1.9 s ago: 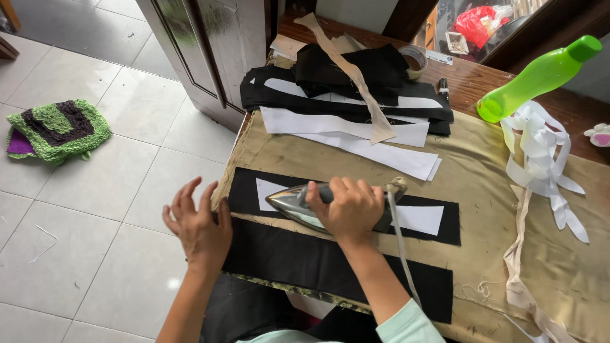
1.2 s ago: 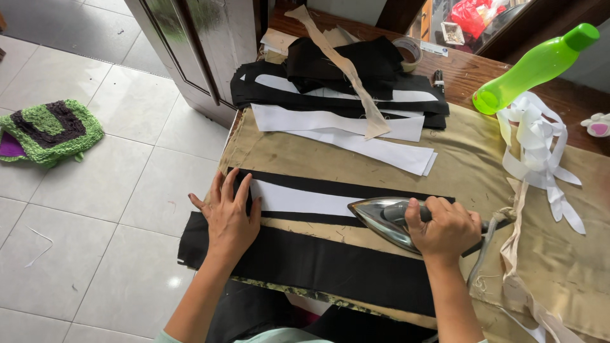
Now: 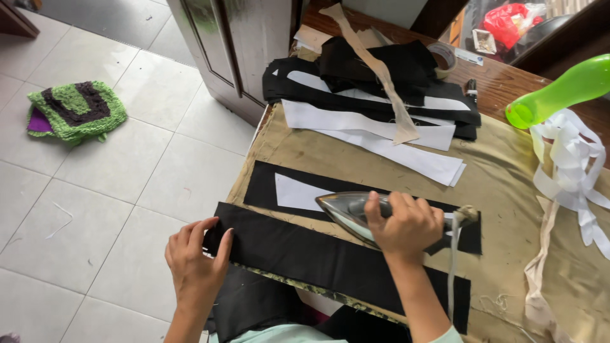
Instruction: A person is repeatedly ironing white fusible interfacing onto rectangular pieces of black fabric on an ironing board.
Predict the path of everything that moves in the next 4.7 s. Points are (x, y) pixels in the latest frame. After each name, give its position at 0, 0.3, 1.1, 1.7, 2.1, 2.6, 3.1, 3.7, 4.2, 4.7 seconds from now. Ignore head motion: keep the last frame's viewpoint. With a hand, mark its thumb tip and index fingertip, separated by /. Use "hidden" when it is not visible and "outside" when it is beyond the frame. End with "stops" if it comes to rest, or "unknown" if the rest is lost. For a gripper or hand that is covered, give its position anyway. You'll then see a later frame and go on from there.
grey clothes iron: (379, 216) (305, 199) (294, 196) (292, 195) (293, 194) (285, 185) (341, 201) (450, 235) stops
black fabric strip: (335, 261) (326, 263) (318, 263) (318, 264) (316, 262) (317, 262) (339, 264) (344, 263) stops
left hand: (231, 239)/(217, 227) (220, 240)/(211, 232) (240, 270)/(245, 270) (239, 268)/(237, 265) (239, 268)/(238, 267) (241, 266)/(240, 266) (240, 263)/(241, 264) (299, 224)/(298, 219) (302, 225)/(304, 199) (304, 226)/(306, 199)
right hand: (375, 199)/(391, 217) (294, 177)/(317, 196) (280, 171)/(306, 189) (279, 171)/(305, 191) (279, 171)/(305, 189) (260, 163)/(288, 179) (328, 189)/(345, 204) (457, 221)/(467, 239) (459, 220)/(468, 237) (463, 217)/(472, 239)

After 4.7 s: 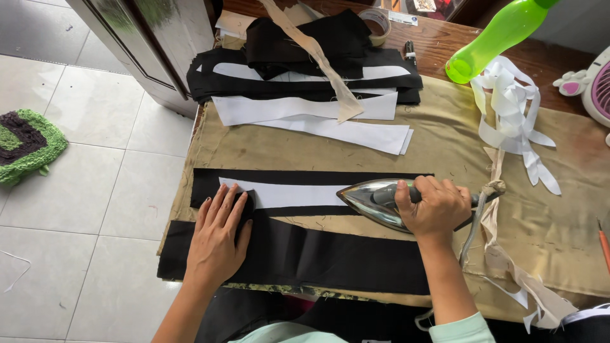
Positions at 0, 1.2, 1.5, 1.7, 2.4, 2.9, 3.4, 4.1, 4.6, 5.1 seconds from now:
grey clothes iron: (401, 203) (301, 198) (300, 197) (299, 197) (292, 197) (281, 193) (273, 188) (458, 199) (495, 194) (491, 194)
black fabric strip: (299, 255) (299, 256) (300, 257) (301, 257) (291, 253) (283, 251) (292, 255) (303, 255) (339, 320) (261, 280)
left hand: (251, 227)/(247, 199) (176, 247)/(180, 235) (178, 247)/(180, 233) (179, 246)/(184, 235) (184, 250)/(196, 242) (183, 251)/(199, 244) (193, 242)/(208, 235) (226, 249)/(230, 242) (211, 319)/(210, 303) unknown
right hand: (405, 186)/(419, 204) (281, 183)/(308, 202) (280, 183)/(308, 202) (280, 182)/(308, 200) (279, 184)/(305, 202) (268, 180)/(297, 198) (254, 175)/(286, 189) (473, 169)/(472, 191) (506, 152)/(518, 170) (374, 312)/(376, 296)

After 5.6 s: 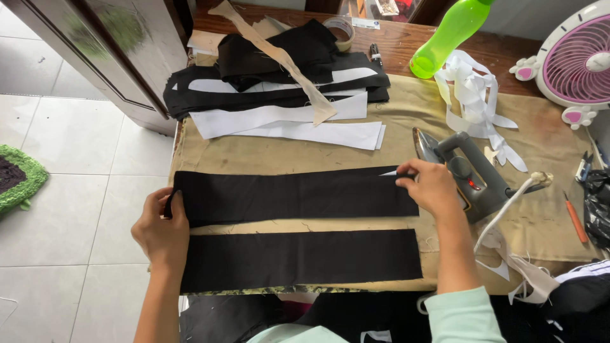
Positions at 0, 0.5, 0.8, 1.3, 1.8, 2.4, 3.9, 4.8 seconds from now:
white interfacing piece: (280, 113) (280, 113) (277, 114) (337, 67) (387, 154) (283, 288) (297, 196) (297, 196)
left hand: (176, 200)/(170, 197) (171, 199)/(151, 190) (162, 204)/(140, 191) (153, 207)/(142, 195) (227, 241)/(216, 210) (272, 307)/(284, 254) (231, 198)/(224, 187) (254, 229)/(235, 204)
right hand: (399, 189)/(401, 179) (389, 170)/(392, 161) (292, 139)/(283, 125) (358, 53)/(358, 55) (396, 152)/(410, 171) (282, 324)/(295, 292) (387, 194)/(393, 194) (387, 196)/(398, 192)

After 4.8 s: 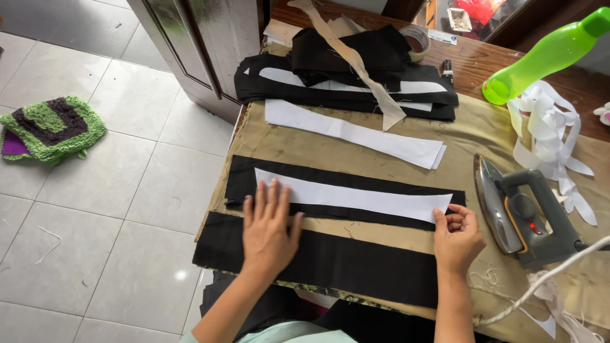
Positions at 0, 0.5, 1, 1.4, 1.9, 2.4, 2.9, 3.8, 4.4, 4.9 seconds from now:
left hand: (303, 221)/(291, 193) (258, 210)/(260, 201) (249, 204)/(262, 200) (261, 213)/(261, 204) (267, 208)/(251, 201) (260, 200)/(249, 201) (308, 236)/(296, 198) (306, 235)/(296, 195) (311, 239)/(300, 206) (318, 243)/(298, 206)
right hand: (439, 217)/(451, 214) (446, 227)/(454, 220) (454, 232)/(449, 230) (456, 230)/(451, 230) (442, 223)/(450, 228) (440, 225)/(449, 224) (403, 239)/(431, 212) (454, 250)/(459, 236) (426, 245)/(427, 228) (425, 245)/(427, 228)

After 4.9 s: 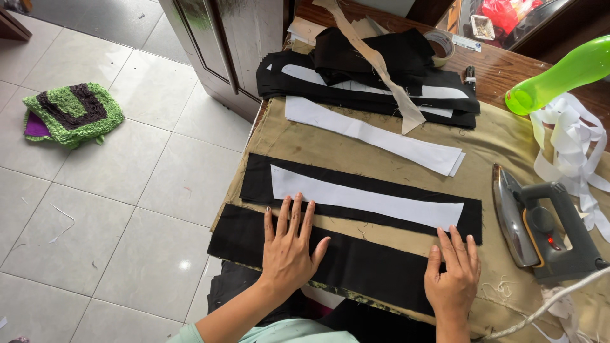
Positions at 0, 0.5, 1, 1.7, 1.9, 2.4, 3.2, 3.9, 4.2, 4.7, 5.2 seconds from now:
grey clothes iron: (540, 224) (540, 224) (539, 219) (444, 209) (445, 209) (446, 209) (446, 209) (445, 209) (427, 208) (378, 200) (381, 201)
left hand: (330, 243)/(313, 205) (326, 243)/(313, 206) (328, 242)/(315, 205) (319, 234)/(300, 200) (312, 216)/(299, 200) (290, 198)/(281, 190) (279, 200)/(278, 187) (272, 200)/(268, 185) (257, 200)/(250, 188) (249, 200)/(243, 192) (255, 195)/(250, 190)
right hand: (437, 254)/(440, 237) (532, 221)/(558, 218) (533, 184)/(559, 221) (418, 198)/(459, 213) (419, 198)/(459, 213) (419, 203)/(456, 207) (419, 203)/(456, 208) (421, 201)/(457, 208) (402, 201)/(436, 211) (349, 194)/(388, 205) (350, 192)/(391, 206)

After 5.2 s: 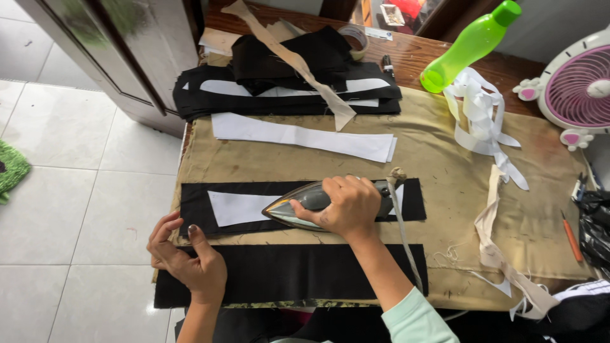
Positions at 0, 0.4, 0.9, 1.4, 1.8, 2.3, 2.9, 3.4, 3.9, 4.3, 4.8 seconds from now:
grey clothes iron: (324, 206) (324, 204) (314, 208) (223, 204) (222, 201) (223, 200) (221, 202) (221, 207) (220, 209) (223, 208) (236, 207)
left hand: (191, 233)/(183, 230) (187, 239)/(182, 235) (175, 248)/(175, 243) (175, 250)/(178, 246) (175, 249)/(176, 244) (176, 247)/(176, 244) (194, 267)/(173, 253) (168, 292)/(152, 287) (161, 309)/(163, 313) (153, 314)/(160, 309) (155, 310)/(162, 310)
right hand: (291, 206)/(334, 210) (290, 207)/(336, 211) (280, 210)/(323, 211) (174, 198)/(225, 196) (171, 193)/(220, 195) (171, 192)/(219, 196) (170, 196)/(218, 194) (169, 201)/(222, 199) (169, 209)/(222, 201) (174, 204)/(225, 200) (188, 196)/(239, 199)

